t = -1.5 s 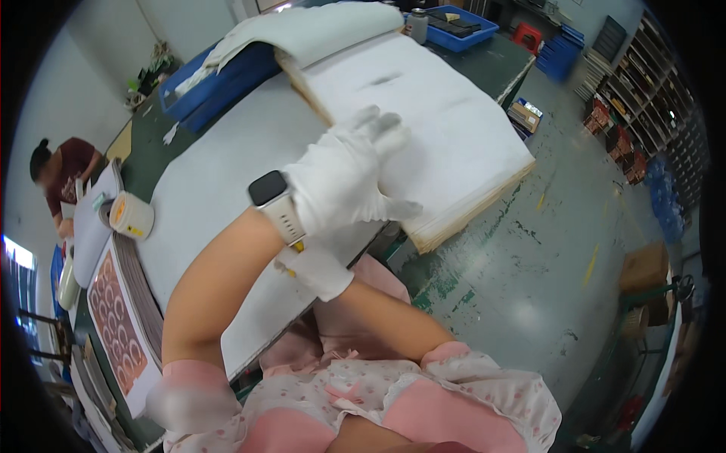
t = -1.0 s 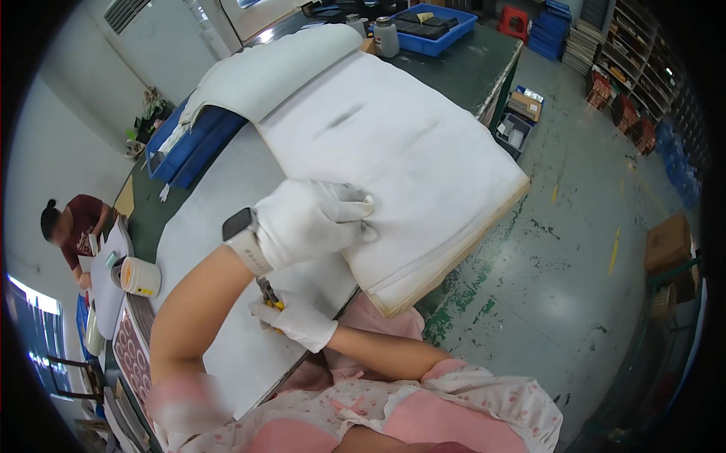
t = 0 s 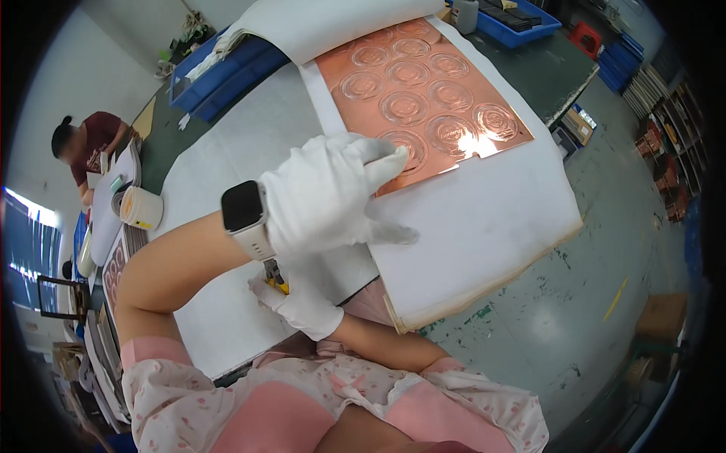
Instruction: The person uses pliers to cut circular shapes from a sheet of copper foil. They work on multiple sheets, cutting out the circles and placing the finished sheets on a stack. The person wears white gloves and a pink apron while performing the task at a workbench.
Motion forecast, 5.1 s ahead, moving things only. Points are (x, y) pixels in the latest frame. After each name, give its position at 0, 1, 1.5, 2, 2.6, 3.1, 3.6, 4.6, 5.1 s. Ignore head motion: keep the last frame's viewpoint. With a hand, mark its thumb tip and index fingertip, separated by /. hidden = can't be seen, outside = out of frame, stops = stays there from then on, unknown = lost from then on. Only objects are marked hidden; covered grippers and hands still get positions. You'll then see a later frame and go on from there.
yellow-handled pliers: (275, 277) (277, 284) (320, 267) (312, 375) (292, 374) (293, 372) (292, 371) (294, 371) (285, 375)
embossed copper foil sheet: (414, 100) outside (159, 94) (221, 303) (222, 306) (232, 296) (225, 304) (221, 300) (220, 302)
left hand: (402, 225)/(398, 158) outside (72, 209)/(62, 177) (222, 382)/(253, 383) (247, 359)/(269, 363) (263, 358)/(272, 350) (251, 358)/(272, 363) stops
right hand: (254, 284)/(262, 296) (261, 294)/(266, 296) (304, 276)/(300, 278) (308, 392)/(316, 386) (286, 390)/(299, 385) (288, 388)/(302, 381) (287, 386)/(301, 378) (287, 385)/(304, 377) (280, 390)/(294, 384)

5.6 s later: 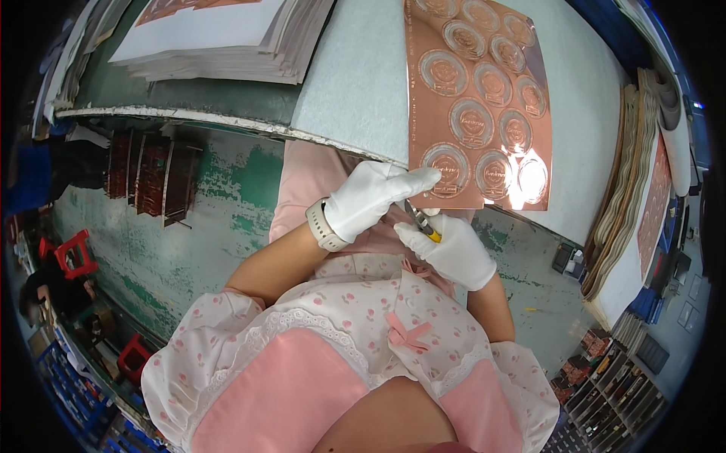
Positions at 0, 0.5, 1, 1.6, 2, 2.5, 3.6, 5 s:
yellow-handled pliers: (424, 223) (426, 224) (428, 224) (429, 223) (429, 223) (429, 224) (409, 227) (452, 263)
embossed copper foil sheet: (481, 92) (480, 93) (480, 93) (479, 94) (479, 94) (479, 94) (483, 95) (403, 92)
left hand: (430, 175)/(428, 193) (434, 177)/(434, 189) (435, 180)/(419, 201) (437, 180)/(413, 204) (437, 181)/(424, 202) (436, 179)/(420, 204) (431, 188)/(425, 196) (248, 143)/(272, 144)
right hand: (404, 233)/(412, 237) (408, 235)/(424, 242) (412, 236)/(430, 242) (413, 237)/(431, 242) (414, 235)/(431, 243) (412, 235)/(431, 243) (379, 235)/(387, 250) (426, 258)/(426, 254)

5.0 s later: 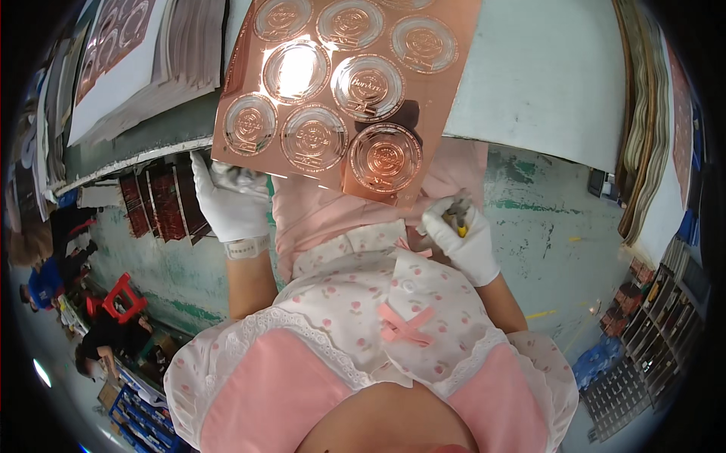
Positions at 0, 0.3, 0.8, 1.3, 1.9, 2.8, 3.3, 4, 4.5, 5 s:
yellow-handled pliers: (459, 220) (434, 225) (439, 221) (445, 216) (449, 215) (451, 207) (469, 210) (515, 218) (416, 254) (449, 218)
embossed copper foil sheet: (343, 45) (343, 46) (361, 39) (372, 38) (374, 39) (370, 41) (368, 53) (359, 31) (347, 29) (347, 36)
left hand: (206, 159)/(228, 150) (354, 182)/(377, 200) (436, 175)/(433, 197) (444, 169)/(439, 193) (446, 168)/(444, 174) (447, 165)/(439, 198) (452, 159)/(457, 187) (425, 156)/(419, 181) (454, 169)/(460, 198) (419, 146)/(424, 221)
right hand: (426, 220)/(428, 214) (404, 236)/(412, 226) (416, 222)/(413, 208) (424, 208)/(419, 200) (432, 203)/(422, 198) (441, 200)/(414, 205) (460, 203)/(431, 216) (506, 209)/(484, 229) (394, 250)/(395, 235) (421, 228)/(440, 221)

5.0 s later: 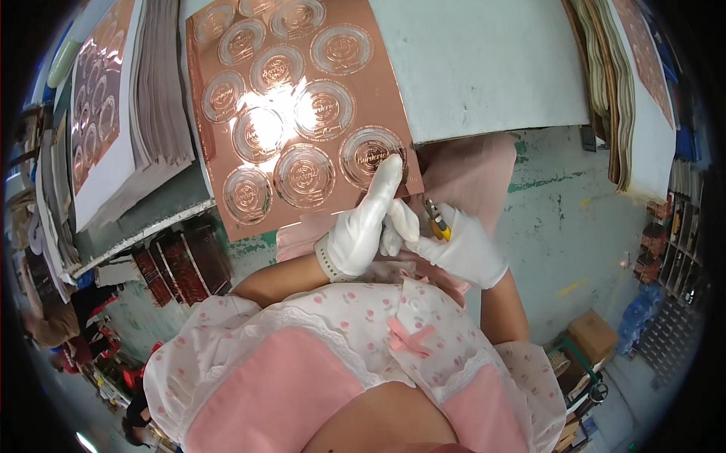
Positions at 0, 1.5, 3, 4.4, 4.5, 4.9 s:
left hand: (380, 165)/(408, 233) (384, 172)/(420, 191) (387, 181)/(415, 180) (402, 181)/(424, 202) (401, 178)/(420, 214) (399, 179)/(420, 209)
right hand: (412, 239)/(431, 228) (418, 246)/(443, 238) (422, 240)/(439, 232) (424, 239)/(451, 234) stops

